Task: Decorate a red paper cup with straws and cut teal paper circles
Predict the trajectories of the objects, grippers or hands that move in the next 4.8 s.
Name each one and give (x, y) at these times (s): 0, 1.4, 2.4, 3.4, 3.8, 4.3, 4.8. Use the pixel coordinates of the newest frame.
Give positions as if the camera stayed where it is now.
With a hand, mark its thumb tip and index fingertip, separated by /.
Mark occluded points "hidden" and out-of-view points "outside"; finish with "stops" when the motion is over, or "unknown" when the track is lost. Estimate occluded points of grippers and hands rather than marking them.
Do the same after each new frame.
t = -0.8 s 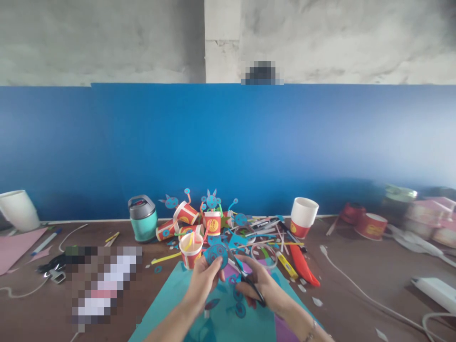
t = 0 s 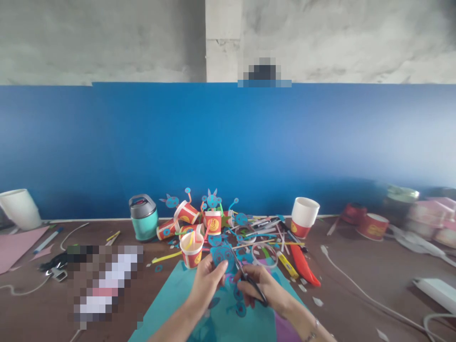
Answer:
right hand: (233, 286)/(235, 284) (232, 282)/(240, 287) (233, 284)/(240, 288) (235, 285)/(241, 286) (233, 286)/(238, 285) (233, 288)/(239, 287) (233, 289)/(240, 292)

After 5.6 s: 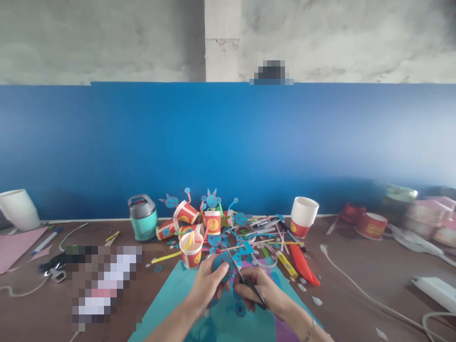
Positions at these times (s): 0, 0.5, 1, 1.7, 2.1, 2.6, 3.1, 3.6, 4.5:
teal paper face cutout: (223, 265) (222, 266) (223, 268) (222, 269) (222, 269) (222, 273) (222, 277) (222, 278) (209, 281)
black-handled scissors: (246, 280) (246, 280) (246, 281) (247, 282) (247, 282) (246, 282) (247, 285) (248, 285) (255, 278)
left hand: (231, 259)/(229, 268) (231, 261)/(229, 271) (232, 263)/(229, 270) (231, 263)/(227, 269) (230, 261)/(227, 267) (233, 265)/(229, 270) (231, 272)/(231, 273) (233, 272)/(233, 273) (214, 267)/(209, 275)
right hand: (231, 289)/(235, 292) (231, 288)/(239, 294) (231, 289)/(239, 293) (233, 291)/(238, 295) (235, 291)/(239, 294) (235, 293)/(240, 296) (236, 295)/(242, 300) (240, 299)/(243, 302) (248, 274)/(244, 266)

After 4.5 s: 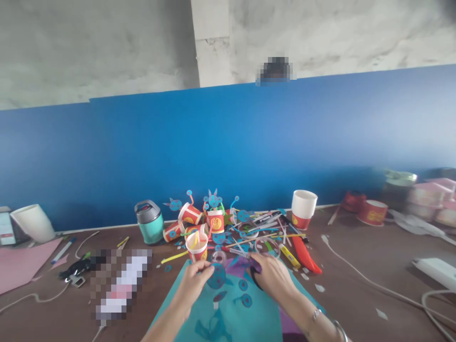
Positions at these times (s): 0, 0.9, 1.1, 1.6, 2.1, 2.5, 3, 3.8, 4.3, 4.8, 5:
teal paper face cutout: (216, 276) (210, 261) (208, 260) (208, 264) (222, 278) (222, 283) stops
black-handled scissors: (253, 269) (240, 275) (237, 277) (234, 267) (241, 263) stops
thin white tape roll: (268, 248) (268, 248) (268, 248) (268, 248) (268, 248) (254, 238) (235, 260) (234, 249) (233, 252) stops
left hand: (219, 264)/(215, 272) (210, 264)/(210, 275) (210, 264)/(209, 272) (210, 265)/(209, 274) (217, 282)/(210, 291) (219, 287)/(212, 298) (224, 291)/(231, 268) (225, 272)/(228, 250) (225, 268)/(229, 268) (223, 264)/(226, 269) (224, 265)/(226, 271)

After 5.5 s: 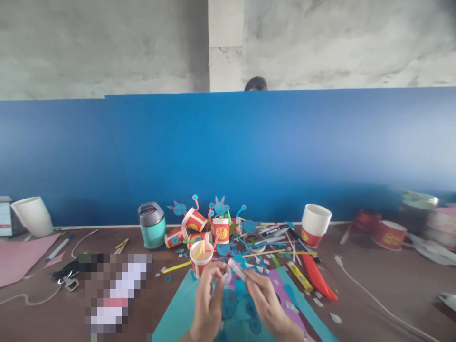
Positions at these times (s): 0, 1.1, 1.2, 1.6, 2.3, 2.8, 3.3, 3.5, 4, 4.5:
red paper cup with yellow and pink straws: (202, 257) (202, 257) (202, 257) (206, 267) (209, 271) (208, 273) (216, 287) (218, 299) (217, 297) (219, 290)
left hand: (221, 276)/(224, 281) (214, 263)/(217, 260) (207, 256)/(203, 242) (207, 246)/(208, 233) (215, 251)/(212, 249) (213, 247)/(211, 251) (218, 253)/(215, 255) (218, 261)/(219, 259) (215, 260)/(216, 253) (220, 255)/(218, 255)

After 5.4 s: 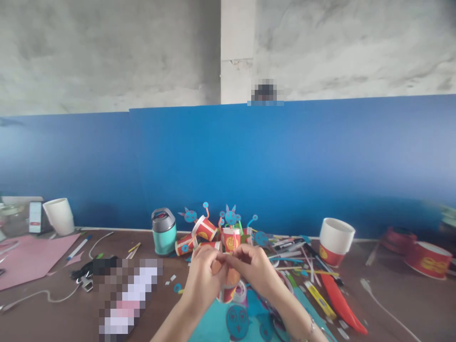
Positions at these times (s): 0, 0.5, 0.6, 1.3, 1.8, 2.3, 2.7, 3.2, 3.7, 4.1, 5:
teal paper face cutout: (237, 321) (237, 321) (237, 321) (237, 321) (237, 321) (237, 321) (237, 321) (237, 321) (230, 322) (233, 306) (232, 273)
red paper cup with yellow and pink straws: (227, 283) (228, 276) (229, 276) (228, 280) (228, 293) (230, 302) (226, 290) (215, 272) (216, 274) (214, 277) (232, 302)
left hand: (226, 260)/(228, 267) (226, 259)/(229, 264) (226, 259)/(229, 264) (227, 260)/(229, 267) (228, 263)/(228, 268) (231, 265)/(229, 268) (227, 254)/(223, 257) (216, 242)/(215, 246) (218, 246)/(215, 243) (219, 247)/(217, 244) (234, 262)/(232, 263)
right hand: (226, 256)/(236, 268) (231, 258)/(232, 269) (231, 258)/(233, 269) (232, 259)/(232, 268) (238, 263)/(235, 267) (243, 262)/(240, 265) (259, 240)/(261, 254) (246, 330)/(237, 310) (235, 330)/(219, 311) (246, 312)/(239, 307) (239, 281)/(235, 280)

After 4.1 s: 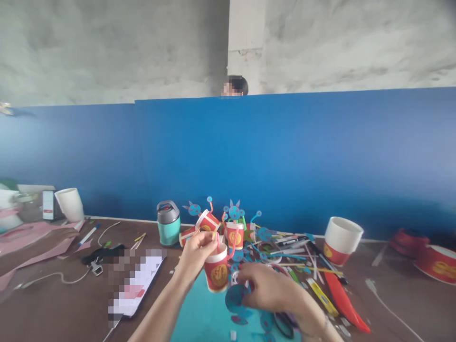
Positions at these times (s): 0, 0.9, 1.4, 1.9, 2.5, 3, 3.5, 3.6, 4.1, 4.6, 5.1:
teal paper face cutout: (237, 298) (238, 266) (238, 249) (236, 251) (236, 252) (216, 235) (208, 239) (208, 239) (209, 236) (216, 230) (238, 212)
red paper cup with yellow and pink straws: (217, 269) (234, 293) (234, 299) (236, 301) (234, 303) (230, 272) (230, 270) (230, 271) (231, 268) (233, 263) (240, 246)
left hand: (222, 240)/(220, 238) (237, 255)/(234, 257) (241, 268)/(239, 258) (246, 269)/(245, 257) (243, 257)/(244, 257) (224, 238)/(223, 239) (223, 238)/(223, 242) (221, 238)/(222, 239) (221, 236)/(223, 235) (218, 233)/(215, 226) (215, 233)/(217, 236)
right hand: (247, 303)/(240, 298) (242, 274)/(237, 273) (244, 251)/(243, 257) (242, 255)/(243, 260) (241, 254)/(240, 260) (240, 248)/(243, 235) (232, 286)/(224, 268) (233, 285)/(223, 268) (233, 283)/(222, 262) (233, 276)/(225, 254) (235, 254)/(229, 239)

